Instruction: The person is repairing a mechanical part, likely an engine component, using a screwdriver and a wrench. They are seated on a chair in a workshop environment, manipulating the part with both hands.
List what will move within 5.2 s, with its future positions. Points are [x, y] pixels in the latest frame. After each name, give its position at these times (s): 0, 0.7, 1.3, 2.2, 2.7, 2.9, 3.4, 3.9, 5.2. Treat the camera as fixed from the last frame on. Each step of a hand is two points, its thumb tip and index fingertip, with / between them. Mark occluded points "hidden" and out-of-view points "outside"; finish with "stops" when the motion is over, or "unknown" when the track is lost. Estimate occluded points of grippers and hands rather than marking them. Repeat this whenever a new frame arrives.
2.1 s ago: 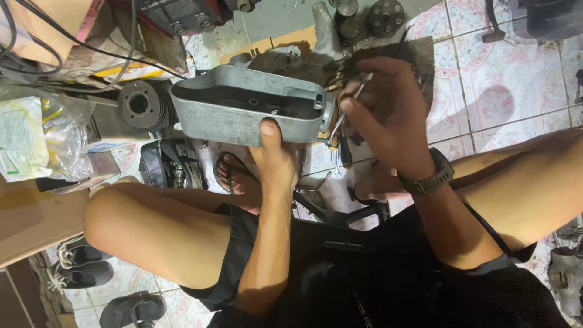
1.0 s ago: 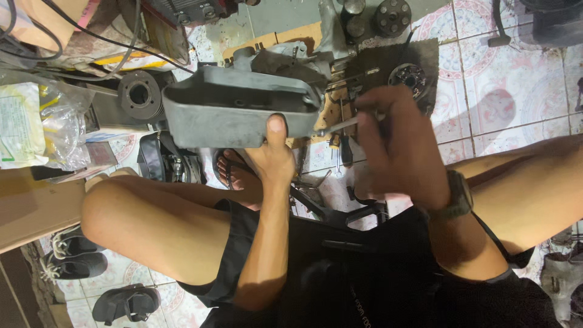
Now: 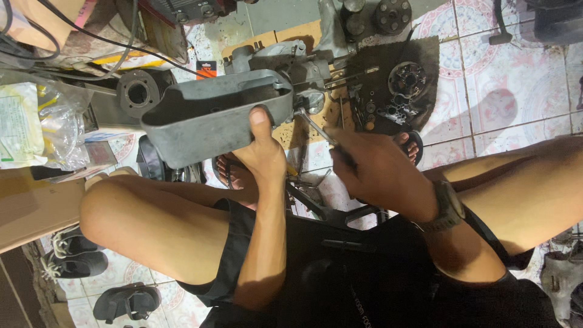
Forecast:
grey cast metal housing: [219, 118] [244, 104] [224, 116] [226, 112] [228, 104] [249, 97] [226, 110] [242, 93] [255, 95]
steel wrench: [322, 134] [329, 126] [327, 133] [316, 133] [328, 134] [343, 126] [316, 139] [337, 131] [334, 120]
left hand: [262, 112]/[235, 104] [254, 113]/[257, 101] [272, 116]/[238, 106] [241, 115]/[237, 101] [278, 114]/[242, 104] [284, 118]/[262, 103] [250, 111]/[240, 98] [291, 120]/[262, 107] [266, 109]/[269, 98]
right hand: [334, 159]/[326, 147] [334, 112]/[329, 117] [337, 154]/[328, 143] [320, 155]/[324, 139] [344, 147]/[341, 132] [364, 107]/[364, 100] [317, 167]/[321, 155] [348, 137]/[348, 123] [348, 116]/[341, 109]

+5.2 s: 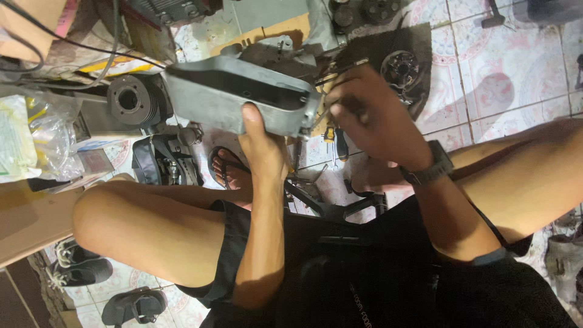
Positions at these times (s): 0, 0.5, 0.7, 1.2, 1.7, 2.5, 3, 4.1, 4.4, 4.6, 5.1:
grey cast metal housing: [240, 96] [216, 112] [226, 98] [233, 99] [232, 99] [233, 92] [211, 109] [220, 108] [228, 102] [235, 89] [220, 107]
steel wrench: [321, 117] [308, 135] [320, 130] [320, 127] [321, 131] [308, 126] [305, 134] [310, 135] [323, 134] [327, 124] [309, 133]
left hand: [250, 110]/[256, 97] [260, 110]/[231, 104] [280, 110]/[242, 101] [247, 108]/[246, 100] [285, 112]/[243, 101] [235, 103]/[245, 83] [242, 104]/[227, 101] [256, 109]/[230, 103] [281, 113]/[243, 102] [272, 114]/[248, 101] [251, 108]/[231, 100]
right hand: [335, 112]/[327, 106] [314, 160]/[312, 154] [326, 143]/[321, 137] [322, 138]/[318, 125] [323, 145]/[330, 147] [322, 121]/[321, 112] [310, 162]/[306, 130] [313, 162]/[309, 144] [328, 154]/[320, 134] [339, 118]/[335, 107] [307, 155]/[310, 143]

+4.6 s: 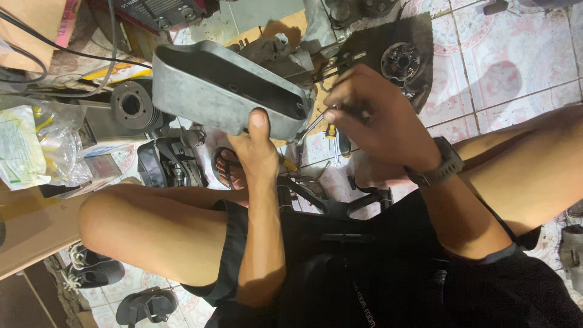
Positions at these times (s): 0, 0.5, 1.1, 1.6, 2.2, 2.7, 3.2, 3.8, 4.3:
grey cast metal housing: [228, 90] [214, 109] [226, 91] [214, 108] [226, 92] [222, 98] [217, 101] [225, 98] [216, 106]
steel wrench: [318, 120] [303, 130] [314, 115] [304, 133] [320, 114] [308, 124] [311, 130] [312, 117] [308, 134]
left hand: [265, 114]/[242, 101] [243, 108]/[225, 101] [265, 115]/[242, 102] [236, 105]/[226, 98] [277, 114]/[242, 100] [240, 108]/[233, 95] [273, 111]/[227, 103] [245, 106]/[239, 95] [267, 106]/[231, 100]
right hand: [330, 115]/[325, 104] [302, 153]/[305, 141] [327, 115]/[321, 104] [300, 147]/[303, 142] [330, 120]/[326, 108] [310, 133]/[306, 117] [323, 148]/[324, 145] [317, 131]/[310, 114] [311, 157]/[319, 160]

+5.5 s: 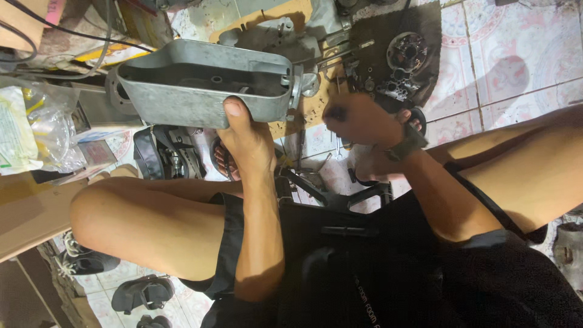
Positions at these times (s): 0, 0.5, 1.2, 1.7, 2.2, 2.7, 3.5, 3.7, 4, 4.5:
grey cast metal housing: [206, 85] [182, 101] [180, 103] [191, 104] [213, 98] [220, 98] [235, 85] stops
steel wrench: hidden hidden [279, 146] [299, 125] [299, 118] [302, 117] [325, 108] [327, 103] stops
left hand: [226, 101]/[224, 81] [198, 114]/[190, 93] [192, 112]/[189, 98] [207, 108]/[198, 100] [231, 105]/[218, 97] [242, 97]/[220, 92] [274, 106]/[244, 95] [270, 102]/[251, 91] stops
right hand: [323, 124]/[326, 118] [276, 151]/[283, 143] [278, 153]/[280, 151] [308, 139]/[298, 135] [300, 137]/[307, 126] [301, 136]/[306, 125] [334, 97]/[336, 83] [335, 88]/[331, 84] [340, 87]/[330, 87] [339, 86]/[328, 83]

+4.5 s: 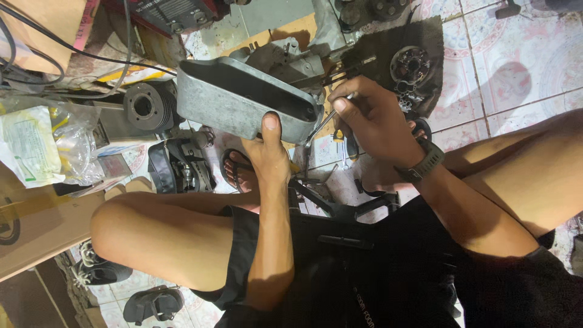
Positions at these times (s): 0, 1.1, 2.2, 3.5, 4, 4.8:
grey cast metal housing: [246, 100] [246, 100] [240, 110] [246, 106] [241, 116] [235, 109]
steel wrench: [328, 118] [329, 119] [324, 130] [337, 114] [325, 126] [340, 119]
left hand: [276, 119]/[257, 108] [276, 118]/[258, 109] [263, 122]/[245, 105] [273, 135]/[251, 101] [259, 130]/[243, 104] [267, 137]/[243, 110]
right hand: [338, 102]/[328, 99] [344, 102]/[329, 98] [326, 118]/[316, 125] [346, 97]/[343, 95] [331, 119]/[322, 126] [356, 107]/[349, 100]

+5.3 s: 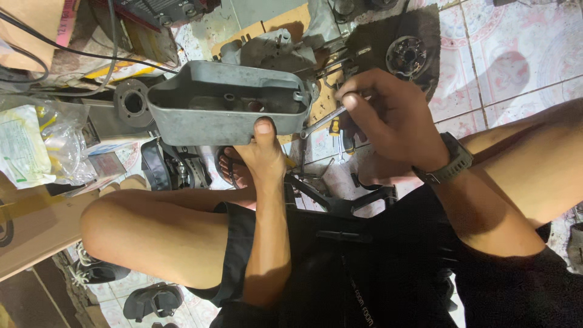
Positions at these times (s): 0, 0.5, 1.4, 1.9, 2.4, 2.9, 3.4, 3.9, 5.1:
grey cast metal housing: [230, 104] [230, 105] [237, 98] [233, 99] [229, 103] [230, 111] [216, 118] [214, 118] [242, 91]
steel wrench: [332, 116] [334, 114] [332, 110] [323, 117] [321, 118] [317, 125] [306, 135] [317, 140] [308, 151]
left hand: [265, 126]/[236, 104] [269, 124]/[243, 104] [271, 128]/[252, 100] [260, 129]/[243, 96] [258, 127]/[236, 98] [252, 126]/[237, 100] [242, 125]/[222, 106] [261, 129]/[228, 112] [281, 103]/[229, 117]
right hand: [349, 102]/[343, 100] [348, 106]/[343, 100] [345, 85]/[332, 102] [324, 92]/[322, 116] [323, 93]/[320, 113] [325, 104]/[322, 109] [308, 126]/[307, 144] [319, 152]/[309, 137] [310, 153]/[316, 142]

